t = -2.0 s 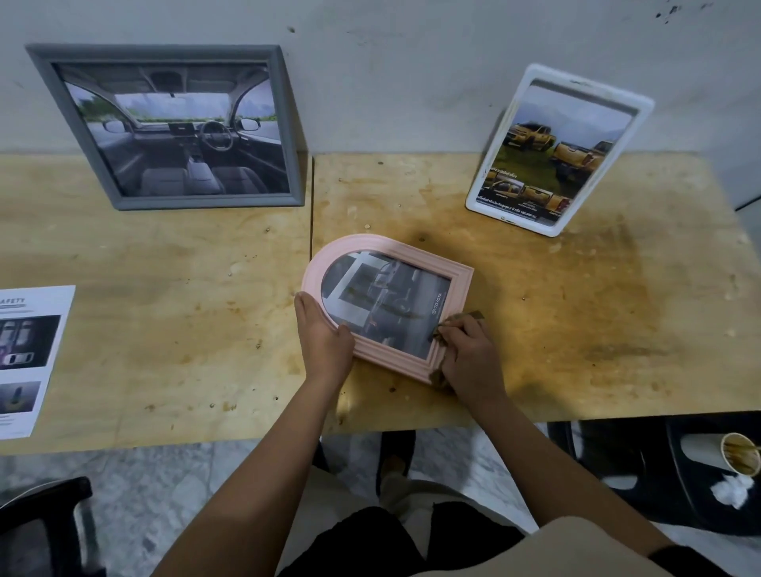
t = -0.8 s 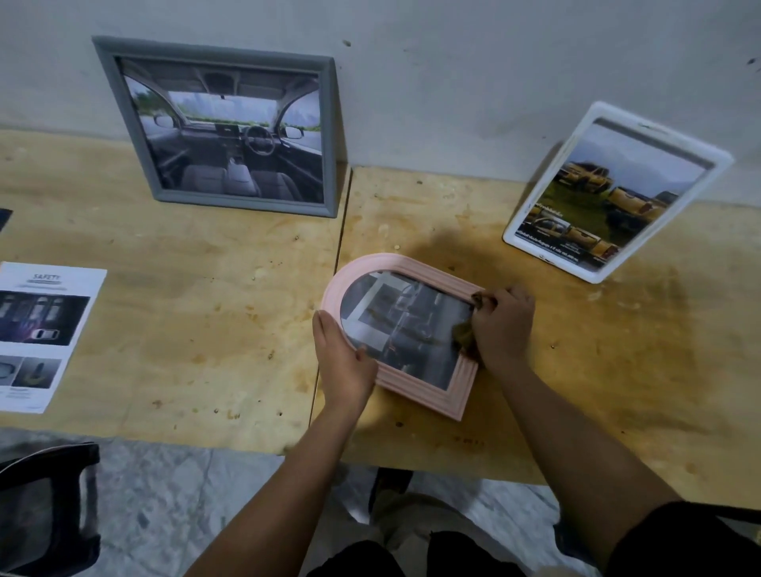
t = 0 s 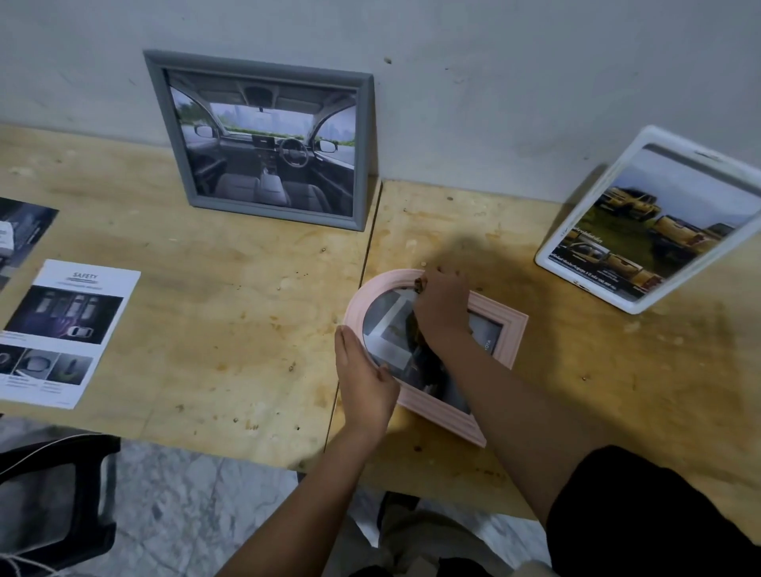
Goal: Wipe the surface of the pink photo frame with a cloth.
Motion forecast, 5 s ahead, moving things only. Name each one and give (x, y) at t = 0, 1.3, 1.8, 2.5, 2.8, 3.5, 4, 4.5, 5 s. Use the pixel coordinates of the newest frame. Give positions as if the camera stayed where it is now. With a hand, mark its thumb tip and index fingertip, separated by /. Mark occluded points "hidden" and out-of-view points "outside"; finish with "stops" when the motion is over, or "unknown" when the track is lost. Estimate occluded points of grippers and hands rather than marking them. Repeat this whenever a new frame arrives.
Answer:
pink arched photo frame: (428, 351) (427, 347) (426, 345) (428, 359) (429, 358) (430, 362) (432, 364) (436, 364) (438, 368)
olive-brown cloth: (417, 338) (549, 366) hidden hidden hidden (496, 428) (441, 396) (444, 366) (413, 320)
right hand: (435, 287)/(426, 287) (544, 315)/(531, 314) (510, 384)/(494, 377) (478, 456)/(466, 455) (462, 478)/(444, 464) (528, 394)/(520, 379) (454, 392)/(445, 384) (423, 394)/(412, 388) (397, 348)/(388, 340)

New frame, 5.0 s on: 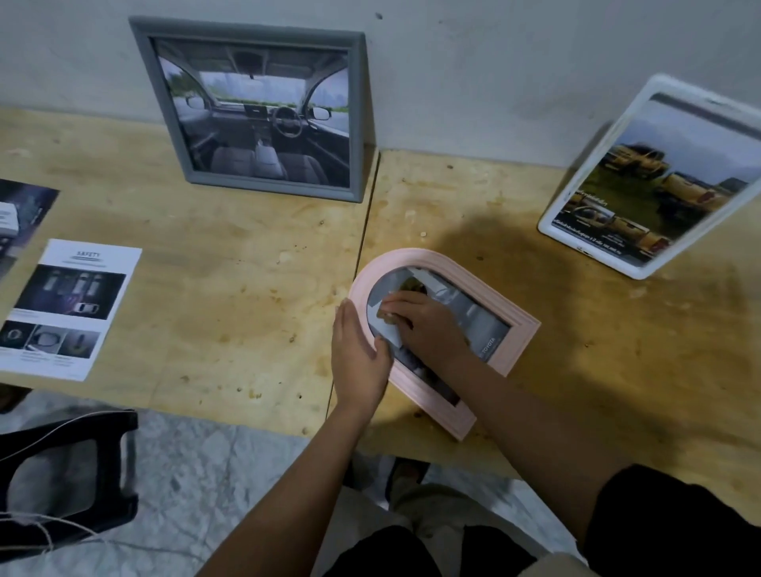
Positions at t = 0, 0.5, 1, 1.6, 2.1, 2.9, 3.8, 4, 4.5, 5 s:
pink arched photo frame: (438, 337) (442, 337) (439, 337) (436, 334) (432, 334) (435, 337) (432, 334) (431, 336) (432, 271) (460, 147)
olive-brown cloth: (411, 289) (411, 292) (411, 302) (459, 363) (509, 310) (448, 333) (603, 343) stops
left hand: (375, 330)/(346, 297) (377, 329)/(345, 296) (380, 327)/(344, 298) (377, 328)/(343, 299) (380, 327)/(347, 298) (378, 329)/(345, 300) (365, 349)/(338, 325) (369, 358)/(349, 330) (368, 277)/(345, 245) (385, 114)/(387, 73)
right hand: (396, 318)/(387, 311) (397, 298)/(395, 280) (414, 318)/(396, 302) (454, 358)/(443, 361) (510, 274)/(494, 283) (452, 309)/(442, 306) (520, 320)/(526, 287) (504, 314)/(501, 311) (507, 281)/(508, 267) (485, 201)/(504, 192)

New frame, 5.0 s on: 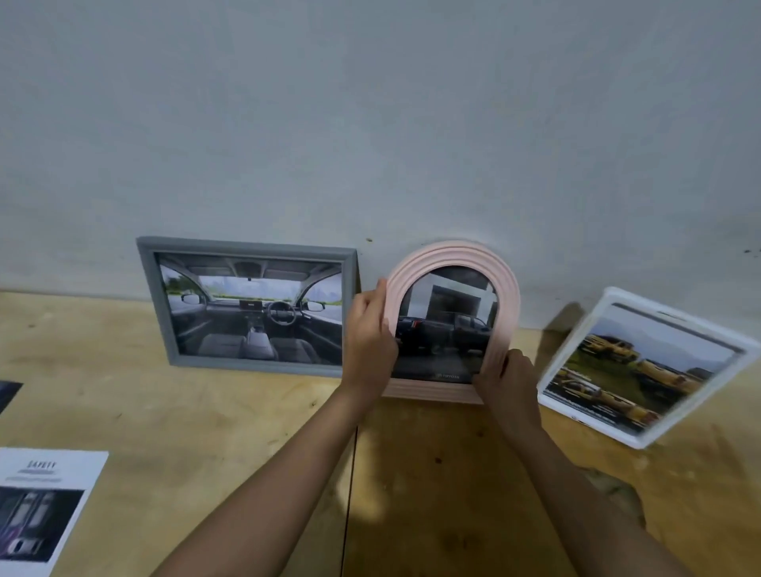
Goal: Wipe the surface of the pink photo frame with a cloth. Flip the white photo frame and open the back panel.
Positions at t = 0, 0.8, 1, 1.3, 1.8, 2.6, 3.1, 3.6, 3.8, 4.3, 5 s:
white photo frame: (640, 369) (640, 369) (640, 369) (640, 369) (638, 383) (465, 517) (441, 518) (439, 524) (443, 525) (438, 521) (449, 537)
brown back panel with stand: hidden hidden hidden hidden hidden (476, 537) (445, 532) (441, 541) (444, 544) (434, 544) (447, 560)
Double Cab truck picture: (637, 370) (637, 370) (637, 370) (637, 370) (635, 386) hidden hidden hidden hidden hidden hidden
left hand: (378, 315)/(377, 280) (398, 312)/(397, 275) (503, 311)/(508, 285) (593, 275)/(571, 283) (611, 290)/(591, 332) (378, 441)/(402, 439) (361, 446)/(372, 434) (352, 485)/(342, 449) (348, 559)/(342, 516) outside/(359, 565) outside/(364, 574)
right hand: (475, 377)/(492, 368) (496, 365)/(527, 347) (580, 423)/(594, 414) (712, 420)/(715, 408) (701, 433)/(698, 408) outside outside outside (392, 548)/(384, 500) (387, 525)/(357, 460) (390, 543)/(360, 460)

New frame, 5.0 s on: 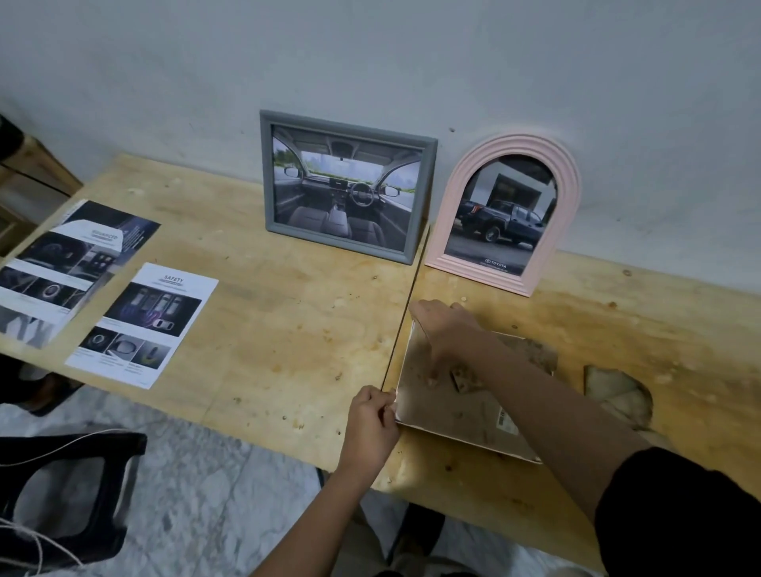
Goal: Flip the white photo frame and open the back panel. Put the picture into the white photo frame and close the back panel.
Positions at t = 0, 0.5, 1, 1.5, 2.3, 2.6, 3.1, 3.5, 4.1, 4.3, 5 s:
white photo frame: (473, 390) (473, 392) (475, 399) (473, 418) (472, 435) (469, 415) (458, 408) (458, 407) (464, 409) stops
brown back panel with stand: (471, 390) (472, 395) (476, 401) (478, 419) (494, 346) (610, 352) (628, 327) stops
Double Cab truck picture: hidden hidden hidden hidden (471, 440) (472, 416) (462, 410) (462, 409) (467, 412) stops
left hand: (389, 401)/(400, 397) (387, 397)/(405, 397) (399, 382)/(398, 395) (396, 385)/(398, 397) (405, 381)/(398, 398) (402, 380)/(393, 400) (389, 386)/(385, 406) (388, 384)/(388, 400) (422, 397)/(408, 357) stops
right hand: (426, 378)/(410, 317) (424, 381)/(415, 311) (425, 385)/(414, 317) (421, 369)/(426, 333) (554, 313)/(543, 316) (667, 393)/(652, 381) (658, 385)/(657, 388) (552, 376)/(559, 363) (503, 401)/(523, 366) (501, 402)/(519, 367) (501, 397)/(513, 382)

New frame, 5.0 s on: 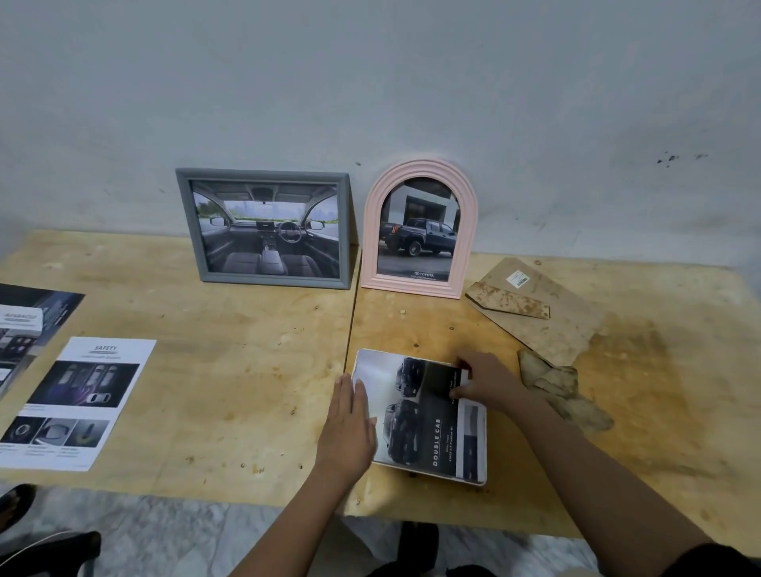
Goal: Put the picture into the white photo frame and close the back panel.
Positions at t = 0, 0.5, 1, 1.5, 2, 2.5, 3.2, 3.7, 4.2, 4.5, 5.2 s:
white photo frame: (421, 416) (408, 448) stops
Double Cab truck picture: (421, 415) (421, 343) (236, 322) (27, 351) outside outside outside (4, 348) stops
Safety brochure picture: (77, 401) (77, 401) (77, 401) (77, 401) (77, 401) (77, 401) (77, 403) (93, 403) (82, 405) (101, 377) (378, 414)
left hand: (371, 410)/(356, 374) (367, 354)/(364, 343) (164, 368)/(162, 350) outside outside outside outside (47, 386)/(35, 375) (45, 370)/(48, 373) (57, 352)/(67, 355) (317, 396)/(322, 395)
right hand: (447, 395)/(454, 378) (464, 311)/(470, 303) (291, 323)/(289, 314) (47, 336)/(56, 326) outside outside (74, 336)/(70, 348) (110, 380)/(138, 368) (110, 386)/(115, 387) (125, 363)/(128, 354) (404, 388)/(402, 385)

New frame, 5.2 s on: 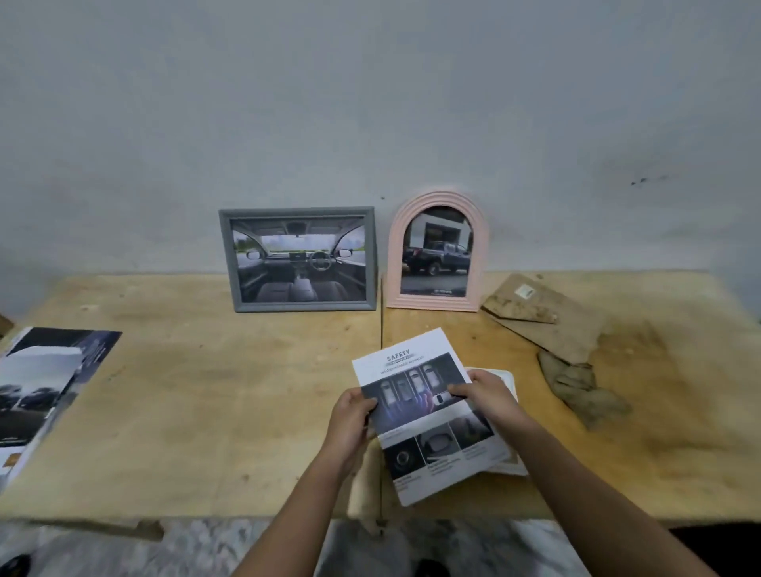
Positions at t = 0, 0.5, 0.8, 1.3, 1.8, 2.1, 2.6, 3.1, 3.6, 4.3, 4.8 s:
Safety brochure picture: (428, 414) (468, 370) (447, 355) (460, 362) (457, 364) (454, 373) (455, 418) (454, 420) (452, 420) (456, 428) (446, 436)
left hand: (372, 401)/(377, 399) (424, 369)/(426, 375) (400, 356)/(412, 342) (406, 361)/(411, 340) (418, 349)/(419, 339) (417, 377)/(406, 360) (409, 431)/(397, 417) (435, 428)/(421, 396) (447, 429)/(430, 388) (442, 451)/(443, 389) (447, 384)/(440, 383)
right hand: (451, 387)/(448, 385) (505, 352)/(504, 341) (510, 364)/(487, 353) (519, 375)/(496, 364) (506, 346)/(509, 348) (511, 366)/(513, 362) (515, 396)/(527, 400) (488, 423)/(492, 397) (463, 439)/(466, 398) (465, 453)/(473, 383) (467, 430)/(470, 382)

